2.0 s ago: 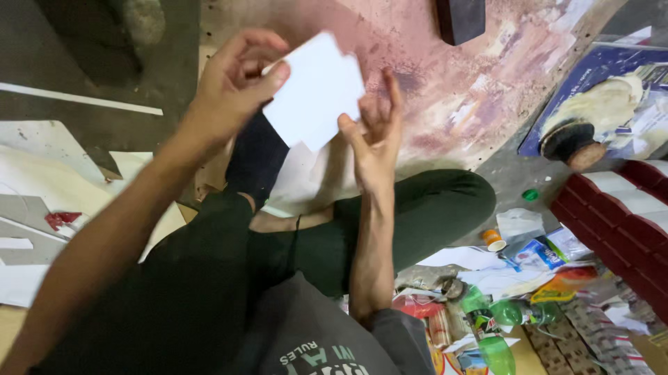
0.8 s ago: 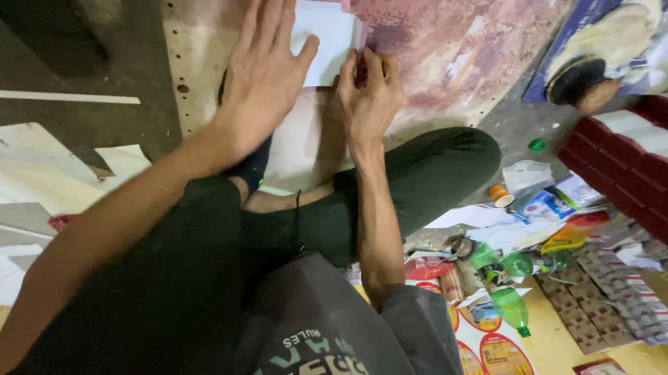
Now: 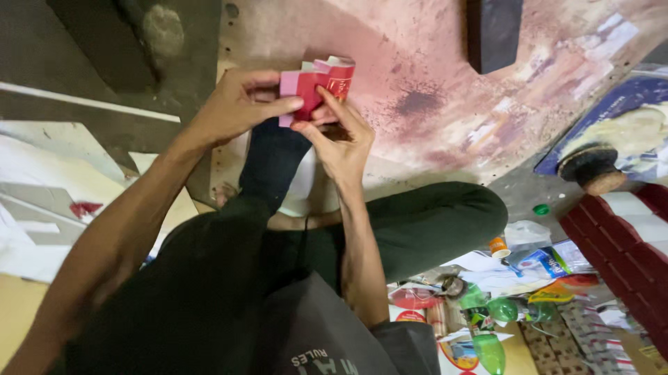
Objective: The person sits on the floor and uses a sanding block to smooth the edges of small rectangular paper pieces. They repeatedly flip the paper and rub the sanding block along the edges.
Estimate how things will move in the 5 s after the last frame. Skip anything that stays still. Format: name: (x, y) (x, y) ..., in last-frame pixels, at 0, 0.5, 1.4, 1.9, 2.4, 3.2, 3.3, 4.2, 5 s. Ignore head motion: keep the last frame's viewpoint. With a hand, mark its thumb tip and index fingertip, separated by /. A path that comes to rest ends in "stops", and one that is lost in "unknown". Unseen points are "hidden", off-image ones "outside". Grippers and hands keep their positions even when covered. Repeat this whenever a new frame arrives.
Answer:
dark rectangular sanding block: (494, 31) (494, 31) (494, 31) (494, 31) (494, 31) (494, 31) (494, 31) (424, 95) (394, 76)
stack of red-and-white paper box blanks: (316, 89) (347, 87) (348, 87) (356, 89) (354, 100) (340, 79) stops
left hand: (305, 102)/(305, 82) (352, 103)/(344, 87) (358, 98)/(344, 83) (362, 94)/(348, 70) (364, 97)/(350, 82) (318, 152)/(355, 99) (320, 150)/(358, 96) (328, 147)/(344, 100) (318, 140)/(326, 96)
right hand: (311, 123)/(329, 98) (356, 120)/(371, 88) (398, 68)/(420, 64) (424, 53)/(433, 49) (387, 101)/(382, 93) (371, 22)/(409, 18) (435, 76)/(476, 74) (405, 90)/(443, 77) (375, 83)/(406, 59)

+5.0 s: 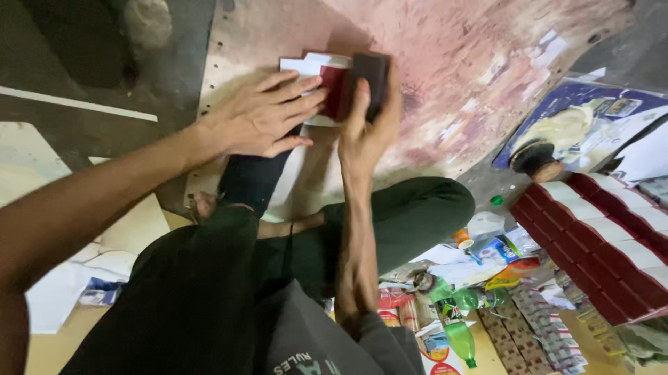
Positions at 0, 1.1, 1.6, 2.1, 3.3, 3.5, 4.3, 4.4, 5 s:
dark rectangular sanding block: (369, 85) (445, 63) stops
stack of red-and-white paper box blanks: hidden hidden hidden hidden (299, 118) (337, 94) (299, 87) (296, 90) (323, 87)

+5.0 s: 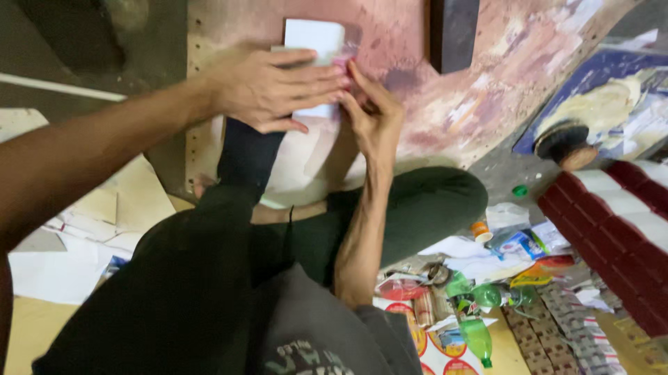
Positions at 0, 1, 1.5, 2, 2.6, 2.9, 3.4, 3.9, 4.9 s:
dark rectangular sanding block: (453, 31) (453, 31) (453, 31) (453, 31) (453, 31) (453, 31) (453, 31) (391, 60) (364, 86)
stack of red-and-white paper box blanks: (316, 65) (330, 99) (323, 65) (313, 56) (330, 67) (324, 54) (316, 53) (322, 62) (325, 56)
left hand: (303, 127)/(341, 90) (323, 138)/(366, 94) (313, 123)/(345, 92) (308, 159)/(349, 110) (314, 114)/(324, 66) (333, 112)/(355, 43) (327, 109)/(360, 52) (326, 114)/(332, 46) (319, 113)/(295, 25)
right hand: (335, 89)/(351, 56) (389, 135)/(458, 125) (357, 17)/outside outside (341, 81)/(345, 73) (343, 92)/(387, 59) outside (374, 46)/(420, 28) (359, 77)/(370, 66)

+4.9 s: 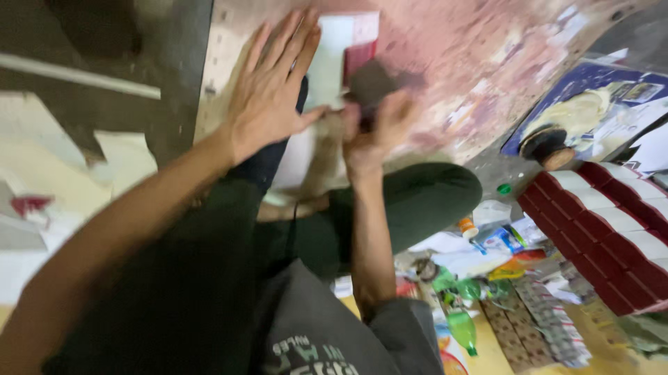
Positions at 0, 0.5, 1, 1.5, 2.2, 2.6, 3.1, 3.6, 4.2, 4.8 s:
dark rectangular sanding block: (373, 89) (471, 33) stops
stack of red-and-white paper box blanks: (338, 58) (343, 63) (327, 67) (359, 85) (354, 85) (294, 104) (292, 104) (346, 68) (330, 63) (314, 63)
left hand: (327, 112)/(312, 26) (357, 64)/(359, 24) (332, 77)/(327, 14) (333, 84)/(349, 60) (323, 84)/(339, 63) (263, 129)/(298, 86) (256, 119)/(282, 101) (306, 106)/(335, 71) (327, 100)/(321, 72) (297, 79)/(291, 64)
right hand: (367, 80)/(377, 70) (376, 73)/(411, 47) (338, 97)/(353, 69) (351, 87)/(411, 73) (332, 100)/(398, 83) (326, 111)/(333, 94) (310, 146)/(336, 77) (368, 94)/(375, 91) (333, 97)/(338, 90) (300, 98)/(313, 63)

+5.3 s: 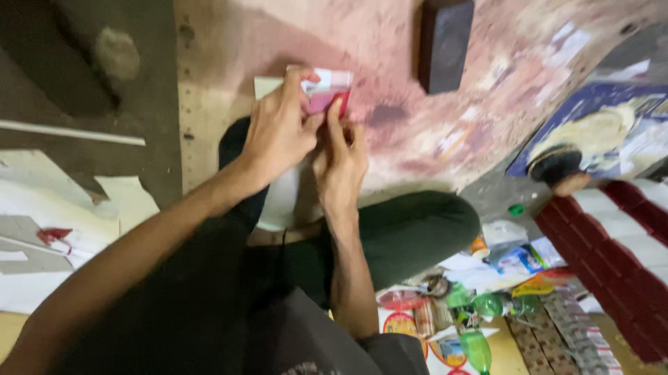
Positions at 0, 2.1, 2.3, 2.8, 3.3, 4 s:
stack of red-and-white paper box blanks: (313, 94) (331, 113) (319, 106) (319, 97) (307, 91) (296, 85)
left hand: (320, 116)/(309, 82) (334, 111)/(321, 90) (330, 108)/(310, 67) (321, 104)/(310, 62) (298, 161)/(329, 114) (304, 168)/(328, 113)
right hand: (340, 142)/(345, 103) (449, 168)/(433, 149) (475, 147)/(450, 129) (317, 108)/(319, 108) (311, 121)/(335, 98) (409, 38)/(432, 12)

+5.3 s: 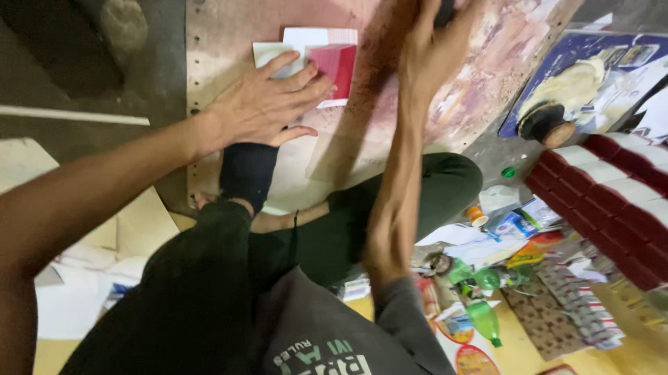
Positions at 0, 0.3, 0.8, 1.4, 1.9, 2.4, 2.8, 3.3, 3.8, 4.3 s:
dark rectangular sanding block: (445, 10) (371, 59) (339, 52) (370, 89) (447, 15) stops
stack of red-and-white paper box blanks: (313, 68) (314, 66) (299, 57) (311, 65) (315, 59) (318, 79) (284, 116) (278, 118) (324, 76) (314, 73)
left hand: (317, 133)/(332, 83) (305, 134)/(316, 82) (311, 133)/(317, 85) (297, 110)/(297, 68) (356, 104)/(321, 30) (297, 98)/(290, 76) (238, 130)/(264, 115) (244, 140)/(271, 110) (293, 108)/(311, 72) (305, 97)/(294, 71)
right hand: outside (373, 54)/(404, 39) (345, 60)/(381, 41) (345, 92)/(381, 70) (349, 80)/(374, 54) (333, 117)/(372, 84) (302, 155)/(311, 83) (296, 152)/(318, 80) (350, 96)/(357, 93) (319, 98)/(325, 93)

